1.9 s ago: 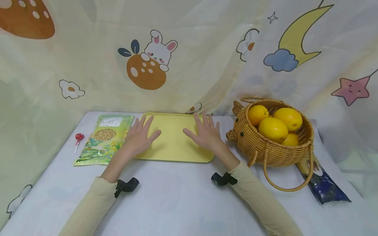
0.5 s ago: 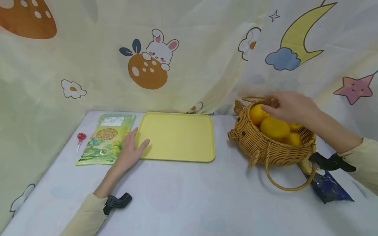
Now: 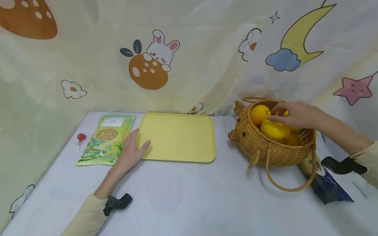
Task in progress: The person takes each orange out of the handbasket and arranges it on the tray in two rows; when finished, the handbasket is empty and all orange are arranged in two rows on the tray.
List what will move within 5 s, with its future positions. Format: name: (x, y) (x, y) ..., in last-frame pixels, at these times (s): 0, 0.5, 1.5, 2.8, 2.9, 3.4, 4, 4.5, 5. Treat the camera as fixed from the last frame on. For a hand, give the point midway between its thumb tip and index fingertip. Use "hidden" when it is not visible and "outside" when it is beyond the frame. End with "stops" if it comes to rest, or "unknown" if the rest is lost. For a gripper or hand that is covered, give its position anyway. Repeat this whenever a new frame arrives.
orange: (275, 129) (273, 128) (271, 130) (266, 107) (260, 108) (214, 123) (175, 123) (156, 116) (148, 117)
right hand: (272, 117) (268, 126) (264, 127) (268, 95) (261, 95) (215, 111) (174, 117) (153, 113) (145, 113)

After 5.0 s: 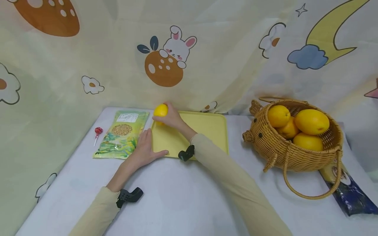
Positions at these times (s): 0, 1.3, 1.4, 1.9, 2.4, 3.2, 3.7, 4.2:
right hand: (159, 110) (162, 117) (168, 131) (245, 166) (255, 165) (263, 149) (295, 100) (286, 102)

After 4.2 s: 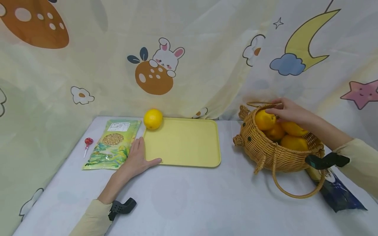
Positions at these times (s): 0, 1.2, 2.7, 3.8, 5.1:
orange: (265, 120) (266, 121) (267, 122) (267, 122) (263, 92)
right hand: (271, 105) (264, 116) (263, 119) (262, 119) (265, 83)

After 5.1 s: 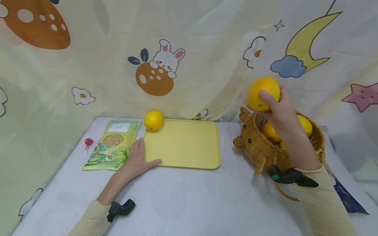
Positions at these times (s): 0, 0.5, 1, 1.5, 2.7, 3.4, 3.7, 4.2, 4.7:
orange: (263, 94) (223, 104) (181, 117) (175, 123) (170, 120) stops
right hand: (265, 85) (223, 95) (179, 110) (172, 118) (167, 115) (168, 116) (171, 116) (179, 123) (229, 159)

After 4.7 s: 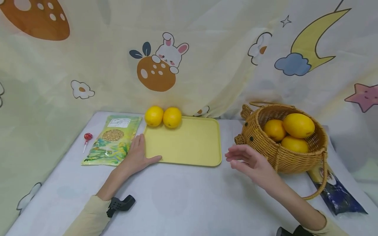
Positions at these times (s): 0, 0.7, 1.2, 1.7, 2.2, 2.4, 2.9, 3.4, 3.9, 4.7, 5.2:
orange: (299, 125) (299, 125) (299, 125) (299, 125) (299, 125) (299, 126) (298, 127) (297, 129) (292, 130) stops
right hand: (231, 158) (249, 158) (258, 156) (283, 121) (287, 124) (286, 123) (291, 126) (290, 127) (284, 129) stops

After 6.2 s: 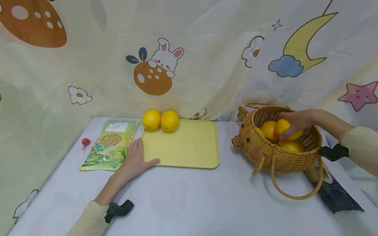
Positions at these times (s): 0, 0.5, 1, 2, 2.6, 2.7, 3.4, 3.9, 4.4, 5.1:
orange: (288, 129) (289, 128) (278, 114) (191, 119) (188, 121) stops
right hand: (281, 130) (281, 128) (273, 112) (188, 117) (185, 120) (185, 120) (189, 153) (220, 176) (251, 127) (263, 121)

